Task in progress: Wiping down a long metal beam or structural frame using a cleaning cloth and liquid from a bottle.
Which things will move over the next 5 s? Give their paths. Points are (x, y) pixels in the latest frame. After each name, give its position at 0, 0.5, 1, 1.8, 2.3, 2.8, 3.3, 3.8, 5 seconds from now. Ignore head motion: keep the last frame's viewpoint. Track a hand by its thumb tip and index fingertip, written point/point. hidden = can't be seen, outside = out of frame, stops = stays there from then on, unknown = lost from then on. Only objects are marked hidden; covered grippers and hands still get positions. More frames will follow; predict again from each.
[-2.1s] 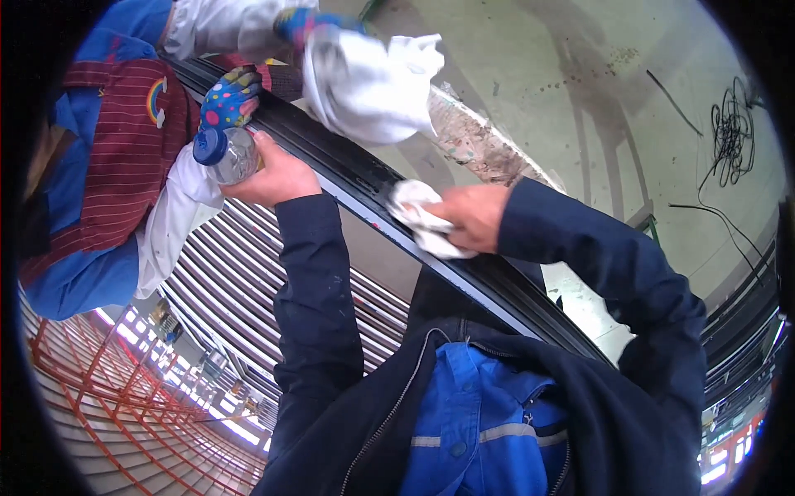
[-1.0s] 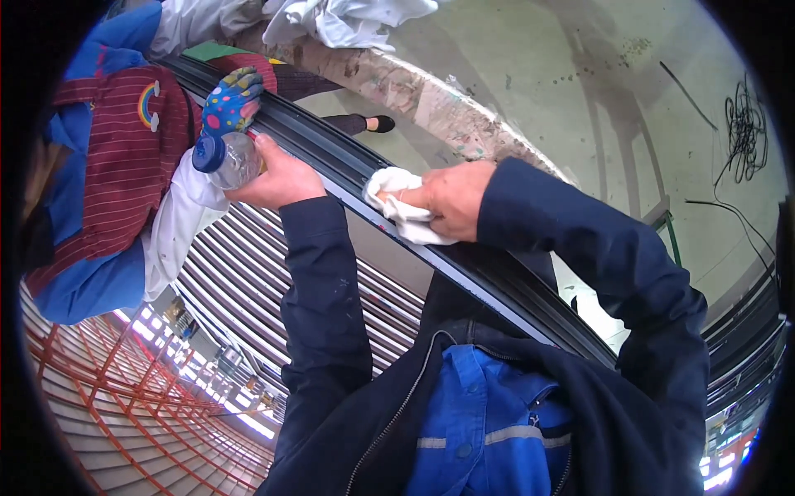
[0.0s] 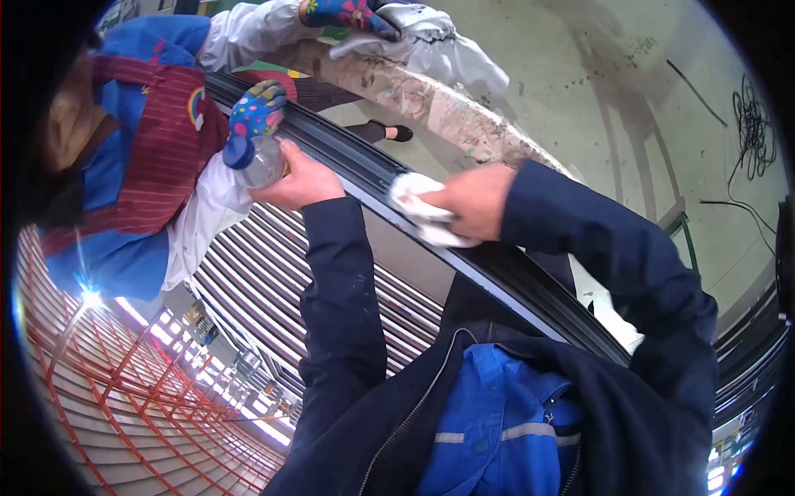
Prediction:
clear plastic bottle with blue cap: (258, 160) (315, 124) (409, 82) (401, 73) (351, 61) (333, 78) (310, 86) (316, 94) (302, 107)
white cleaning cloth: (425, 208) (541, 234) (555, 241) (557, 240) (551, 245) (554, 258) (467, 194) (477, 198) (465, 211)
left hand: (284, 142)/(251, 170) (309, 124)/(333, 88) (403, 104)/(426, 111) (407, 104)/(425, 106) (374, 86)/(392, 81) (347, 94)/(368, 76) (336, 88)/(293, 69) (346, 94)/(298, 78) (337, 104)/(284, 83)
right hand: (454, 226)/(418, 207) (569, 258)/(543, 237) (569, 267)/(557, 235) (570, 268)/(561, 235) (568, 274)/(558, 247) (566, 283)/(556, 257) (494, 220)/(459, 193) (500, 225)/(472, 194) (486, 229)/(440, 211)

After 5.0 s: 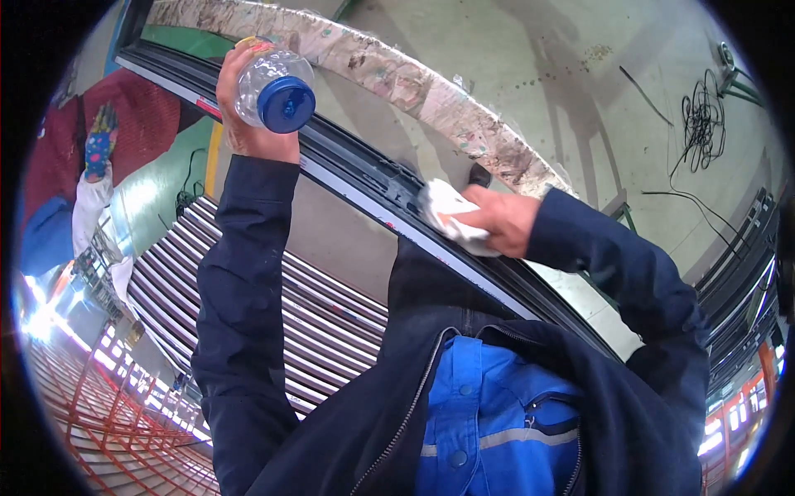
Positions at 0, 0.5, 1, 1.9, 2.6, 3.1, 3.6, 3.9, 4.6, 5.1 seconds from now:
white cleaning cloth: (451, 215) (445, 209) (413, 185) (396, 183) (392, 185) (402, 200) (419, 174) (462, 178) (432, 220) (427, 229)
right hand: (472, 233)/(425, 215) (463, 235)/(420, 214) (453, 222)/(402, 201) (437, 208)/(387, 190) (441, 217)/(385, 196) (448, 229)/(392, 208) (445, 195)/(393, 158) (484, 172)/(439, 145) (447, 252)/(426, 235) (456, 256)/(425, 223)

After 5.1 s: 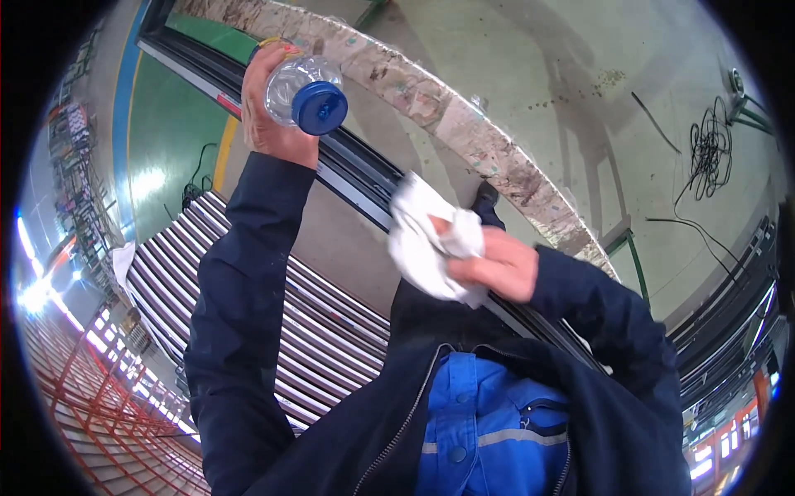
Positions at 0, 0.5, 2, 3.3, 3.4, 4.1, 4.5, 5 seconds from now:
clear plastic bottle with blue cap: (299, 88) (299, 88) (298, 86) (308, 82) (311, 79) stops
white cleaning cloth: (431, 241) (421, 232) (378, 194) (433, 186) (425, 177) (399, 148) (434, 164) (432, 147)
right hand: (457, 268)/(429, 235) (451, 260)/(417, 217) (407, 235)/(376, 193) (434, 200)/(440, 188) (427, 193)/(434, 182) (408, 163)/(419, 159) (441, 182)/(448, 178) (434, 168)/(440, 165)

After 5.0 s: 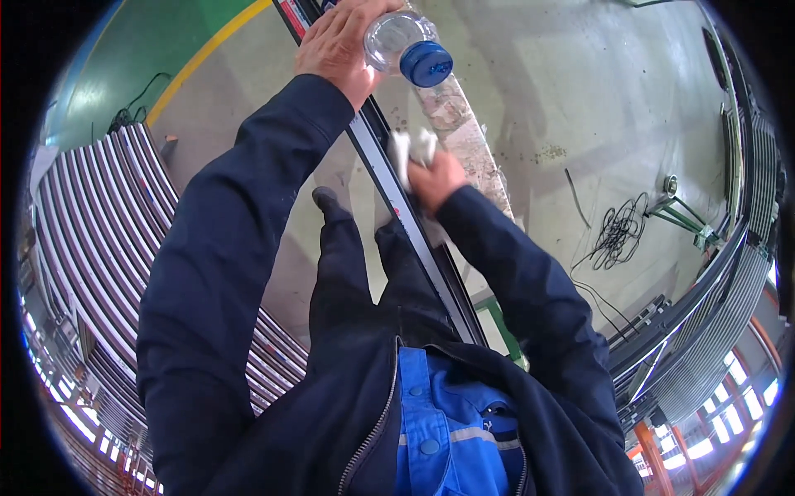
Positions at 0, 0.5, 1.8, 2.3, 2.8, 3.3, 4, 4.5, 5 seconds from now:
white cleaning cloth: (411, 154) (418, 174) (426, 198) (400, 147) (412, 170) (408, 169) (396, 141) (395, 138) (404, 150)
right hand: (408, 172)/(410, 172) (414, 190)/(413, 189) (421, 214)/(437, 208) (401, 174)/(418, 168) (410, 187)/(412, 180) (405, 182)/(412, 180) (396, 157)/(405, 157) (393, 154)/(404, 154) (401, 160)/(409, 164)

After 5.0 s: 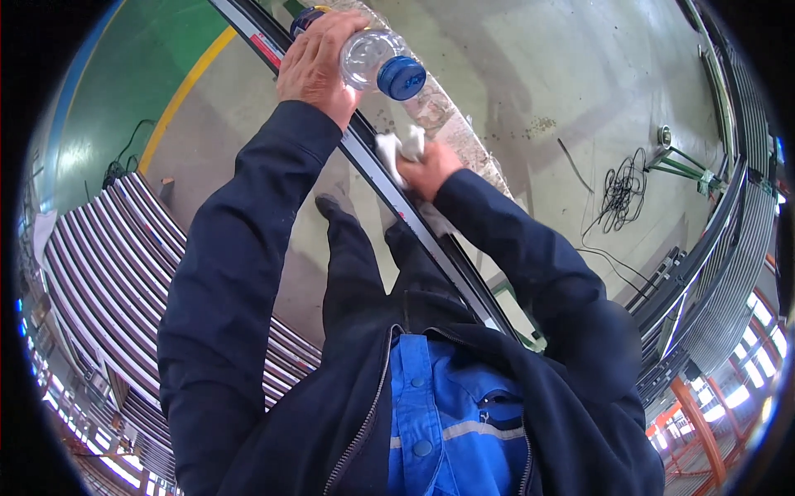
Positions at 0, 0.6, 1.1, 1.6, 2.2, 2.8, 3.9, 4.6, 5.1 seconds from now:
clear plastic bottle with blue cap: (365, 57) (351, 57) (353, 52) (355, 51) (353, 52) (351, 59) (316, 53) (330, 51) (311, 38)
white cleaning cloth: (400, 153) (414, 182) (392, 156) (394, 158) (385, 146) (388, 138) (447, 217) (387, 143) (447, 222)
left hand: (366, 65)/(369, 21) (358, 67)/(360, 22) (360, 62)/(360, 18) (359, 62)/(362, 19) (361, 62)/(360, 18) (363, 64)/(359, 25) (355, 66)/(306, 18) (361, 67)/(321, 12) (332, 49)/(307, 16)
right hand: (399, 164)/(408, 165) (408, 188)/(419, 187) (392, 172)/(401, 165) (393, 173)/(408, 171) (386, 162)/(400, 158) (392, 151)/(400, 139) (461, 226)/(436, 209) (409, 178)/(379, 146) (466, 254)/(435, 237)

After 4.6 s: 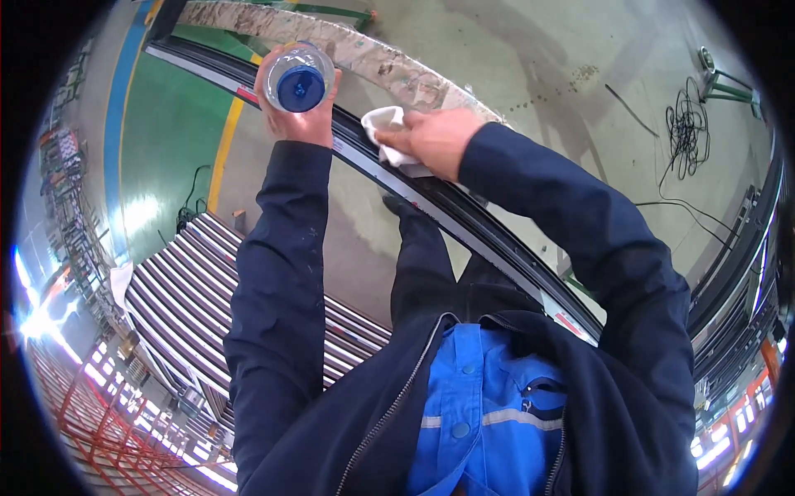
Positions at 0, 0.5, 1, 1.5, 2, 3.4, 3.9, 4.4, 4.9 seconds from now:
clear plastic bottle with blue cap: (298, 77) (278, 74) (269, 76) (278, 77) (302, 64) (286, 84) (288, 86) (291, 88) (295, 89)
white cleaning cloth: (390, 134) (471, 193) (577, 256) (604, 252) (577, 184) (468, 222) (474, 228) (457, 215) (462, 216)
left hand: (334, 78)/(272, 52) (298, 75)/(268, 58) (308, 68)/(271, 52) (315, 69)/(271, 53) (330, 71)/(277, 50) (328, 88)/(274, 53) (333, 86)/(279, 51) stops
right hand: (423, 160)/(384, 139) (501, 222)/(463, 211) (584, 272)/(570, 261) (606, 271)/(598, 225) (617, 168)/(587, 148) (461, 227)/(454, 234) (480, 235)/(465, 215) (460, 219)/(448, 203) (456, 217)/(445, 203)

